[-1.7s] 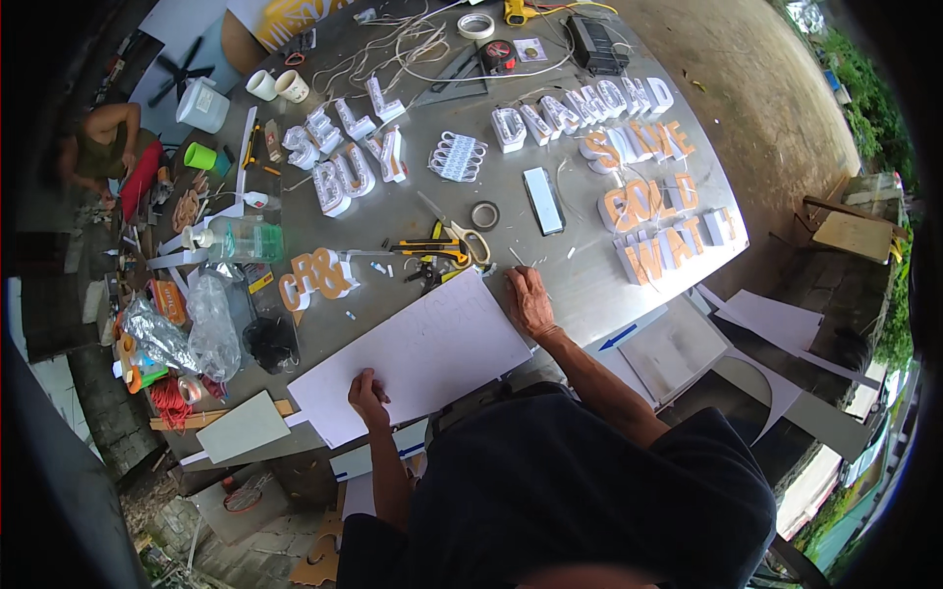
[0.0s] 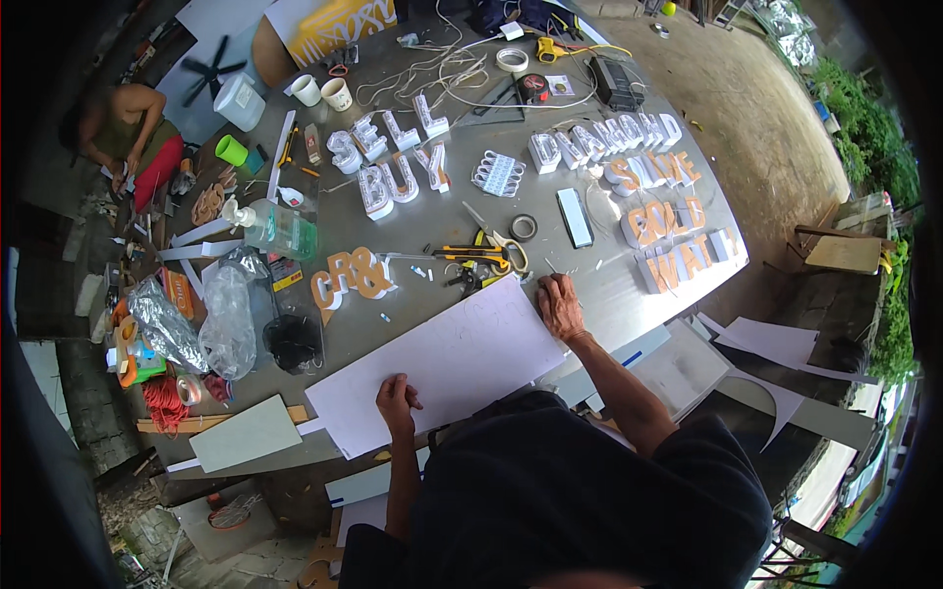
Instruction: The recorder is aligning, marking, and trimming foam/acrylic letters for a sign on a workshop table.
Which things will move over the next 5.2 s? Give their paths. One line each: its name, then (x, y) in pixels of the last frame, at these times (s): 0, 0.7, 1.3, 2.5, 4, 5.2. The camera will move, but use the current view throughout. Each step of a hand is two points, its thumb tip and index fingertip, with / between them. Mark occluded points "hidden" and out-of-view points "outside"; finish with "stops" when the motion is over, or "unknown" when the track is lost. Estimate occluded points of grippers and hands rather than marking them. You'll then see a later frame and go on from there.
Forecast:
large white foam sheet: (438, 364) (438, 364) (438, 364) (433, 373) (497, 350) (450, 368)
left hand: (400, 376)/(406, 379) (397, 373)/(403, 376) (399, 383)/(403, 382) (398, 434)/(391, 440) (407, 417)/(395, 418) (331, 413)/(317, 404)
right hand: (539, 293)/(539, 280) (539, 288)/(538, 275) (542, 287)/(539, 272) (541, 279)/(537, 270) (628, 249)/(624, 245) (562, 304)/(567, 309)

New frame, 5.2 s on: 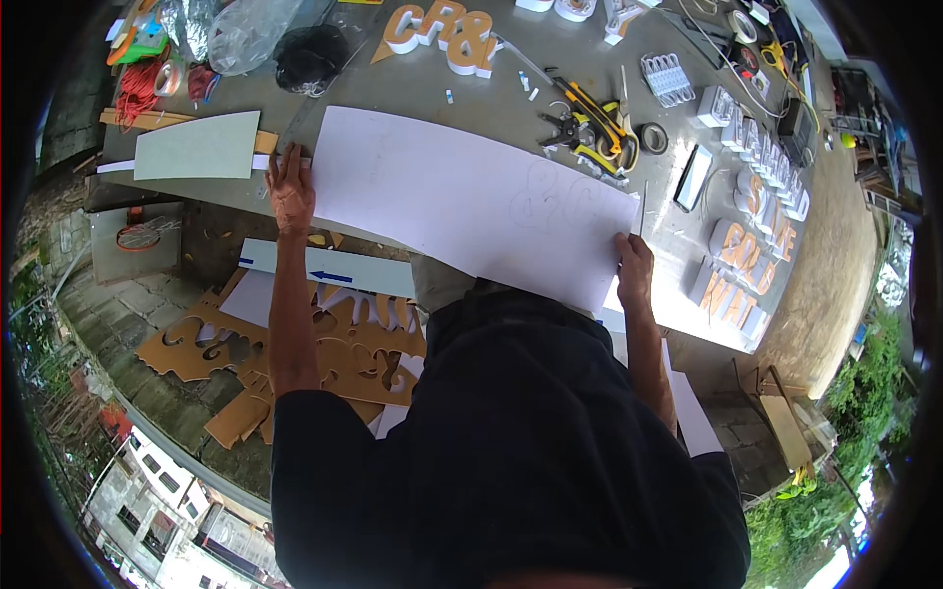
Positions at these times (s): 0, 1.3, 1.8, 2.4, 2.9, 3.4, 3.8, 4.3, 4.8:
small pale blue rectangular strip: (694, 177) (694, 177) (694, 177) (694, 177) (694, 177) (695, 169) (693, 171) (581, 189) (480, 116)
left hand: (306, 162)/(298, 145) (463, 188)/(455, 165) stops
right hand: (621, 234)/(617, 241) (640, 154)/(639, 151) (625, 120)/(621, 110) (631, 138)/(629, 122) (671, 191)/(684, 183) (673, 190)/(695, 189) (676, 195)/(695, 194) (586, 226)/(602, 199) (505, 153)/(515, 122)

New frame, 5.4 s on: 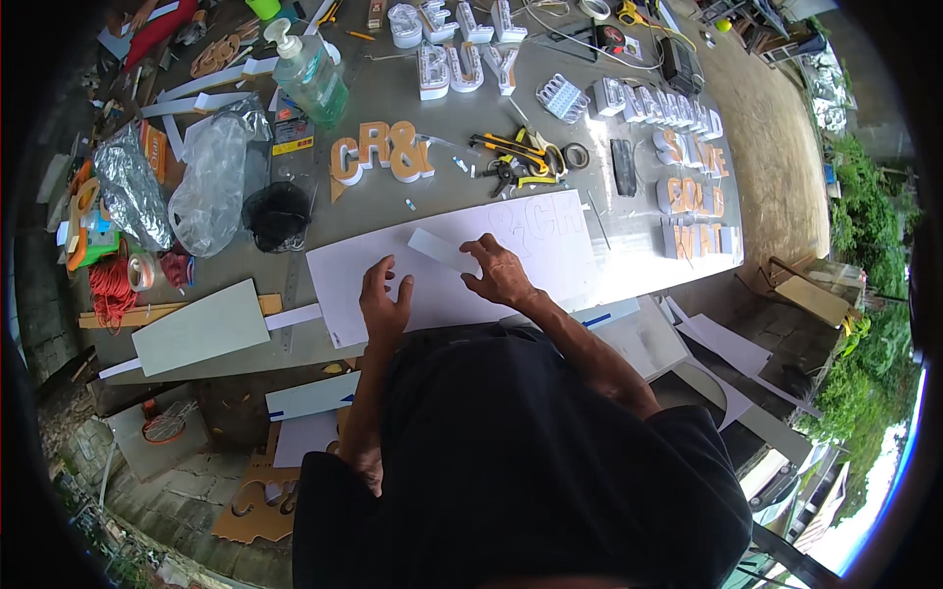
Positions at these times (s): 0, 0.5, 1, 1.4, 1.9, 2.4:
small pale blue rectangular strip: (442, 250) (477, 260) (584, 197) (602, 185) stops
left hand: (406, 278)/(388, 257) (446, 264)/(440, 248) (435, 264)/(433, 254) (441, 259)/(438, 251) (441, 259)/(438, 252) (434, 263)/(433, 257)
right hand: (466, 277)/(462, 249) (494, 291)/(498, 262) (580, 232)/(595, 214) (596, 217)/(609, 204) (591, 214)/(605, 201) (587, 214)/(601, 205)

